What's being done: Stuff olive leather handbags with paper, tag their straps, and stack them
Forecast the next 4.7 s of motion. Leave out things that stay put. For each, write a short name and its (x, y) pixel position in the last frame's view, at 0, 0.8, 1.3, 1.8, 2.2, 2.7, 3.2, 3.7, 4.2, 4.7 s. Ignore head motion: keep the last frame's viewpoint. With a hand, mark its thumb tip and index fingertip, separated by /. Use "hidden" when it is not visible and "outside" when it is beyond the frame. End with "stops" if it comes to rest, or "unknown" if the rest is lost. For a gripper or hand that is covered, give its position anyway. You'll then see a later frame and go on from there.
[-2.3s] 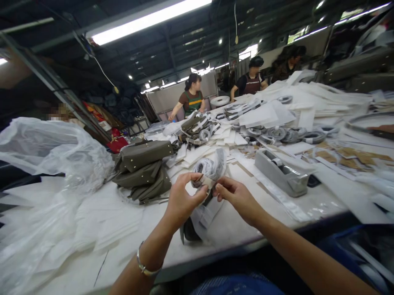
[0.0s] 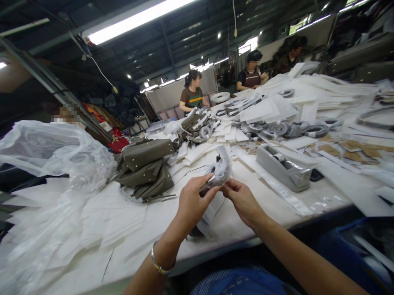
olive handbag with wrapped strap: (213, 199) (218, 192) (217, 194) (215, 199) (213, 205) (216, 196) (216, 188) (216, 184) (213, 201) (212, 192)
left hand: (217, 189)/(215, 175) (216, 187)/(217, 172) (217, 191)/(216, 175) (213, 189)/(213, 177) (213, 187)/(212, 176) (213, 191)/(214, 179) (211, 192)/(215, 184) (211, 199)/(217, 186) (210, 191)/(205, 174) (209, 186)/(200, 174)
right hand: (218, 184)/(216, 183) (223, 183)/(216, 176) (222, 183)/(217, 181) (226, 183)/(217, 182) (219, 191)/(215, 181) (218, 184)/(216, 183) (217, 185)/(217, 187) (219, 185)/(216, 189) (216, 186)/(213, 184) (283, 159)/(281, 158)

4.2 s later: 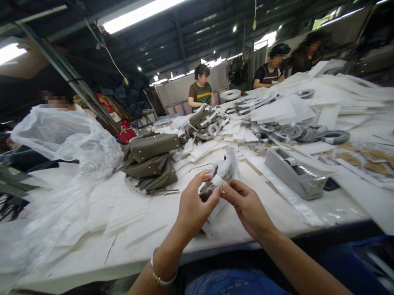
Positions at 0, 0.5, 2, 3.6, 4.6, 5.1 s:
olive handbag with wrapped strap: (219, 201) (216, 192) (213, 196) (215, 202) (216, 186) (216, 186)
left hand: (216, 190)/(212, 172) (215, 185)/(206, 172) (213, 184)/(207, 172) (221, 187)/(215, 177) (192, 199)/(188, 184) unknown
right hand: (224, 186)/(220, 184) (296, 164)/(293, 164) (318, 191)/(319, 196) (225, 182)/(226, 163) (347, 168)/(342, 165) (363, 155)/(367, 157)

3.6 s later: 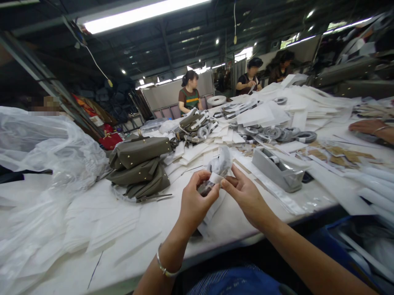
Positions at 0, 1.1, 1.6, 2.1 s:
olive handbag with wrapped strap: (212, 201) (212, 186) stops
left hand: (218, 185)/(212, 176) (190, 201)/(184, 186) unknown
right hand: (223, 179)/(221, 162) (319, 161)/(315, 160) (329, 151)/(331, 152) (338, 122)/(333, 124)

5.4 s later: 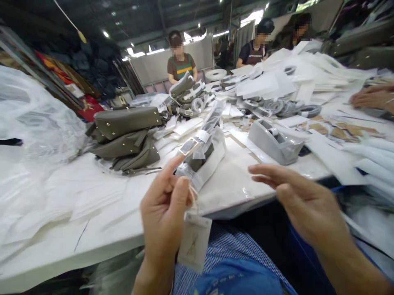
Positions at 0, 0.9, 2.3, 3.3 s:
hang tag with string: (195, 242) (208, 198) hidden (169, 165)
left hand: (182, 180)/(177, 162) (207, 173)/(206, 162) (162, 159)/(167, 150) (153, 168)/(158, 150)

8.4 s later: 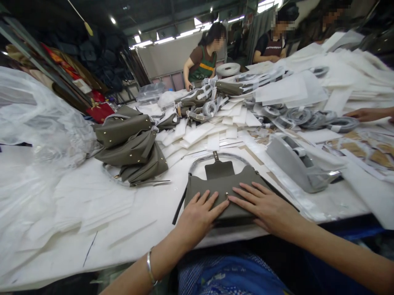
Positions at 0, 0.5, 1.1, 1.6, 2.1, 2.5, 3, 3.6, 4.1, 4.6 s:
olive leather handbag: (225, 195) (229, 202) stops
white foam paper sheet: hidden hidden (108, 215) (111, 208) (145, 139) (233, 173) (231, 183) (226, 175) (220, 195) (220, 194)
left hand: (217, 222)/(227, 203) (227, 237)/(231, 213) (166, 208)/(161, 197) (146, 202)/(146, 200) (168, 194)/(178, 183) (225, 203)/(227, 203) (222, 219)/(235, 214) (224, 222)/(230, 212) (218, 224)/(226, 210) (217, 225)/(226, 211)
right hand: (254, 212)/(231, 198) (238, 219)/(227, 198) (227, 207)/(218, 192) (226, 205)/(219, 191) (230, 199)/(231, 179) (241, 200)/(236, 194) (246, 196)/(236, 192) (244, 188)/(245, 191) (247, 208)/(224, 195) (235, 212)/(222, 195)

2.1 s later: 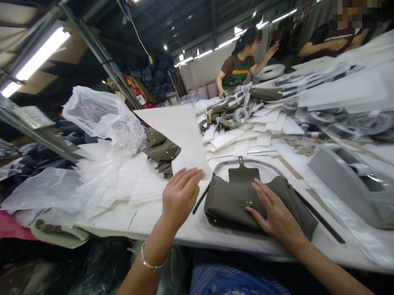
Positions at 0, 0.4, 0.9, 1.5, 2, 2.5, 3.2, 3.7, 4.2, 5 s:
white foam paper sheet: (182, 138) (253, 177) (250, 185) (245, 177) (238, 197) (239, 196) (245, 194) (243, 198) (242, 197) (244, 187)
left hand: (192, 183)/(201, 177) (245, 209)/(248, 210) (240, 224)/(255, 221) (242, 227)/(251, 220) (236, 229)/(246, 217) (235, 230)/(247, 218) (247, 210)/(248, 193) (242, 212)/(242, 198) (243, 213)/(243, 200) (241, 223)/(243, 199)
right hand: (252, 206)/(253, 185) (265, 211)/(257, 200) (271, 208)/(259, 201) (269, 198)/(270, 202) (271, 222)/(246, 202) (257, 222)/(243, 202) (254, 225)/(244, 200) (258, 215)/(247, 204) (258, 217)/(247, 209) (265, 224)/(252, 200)

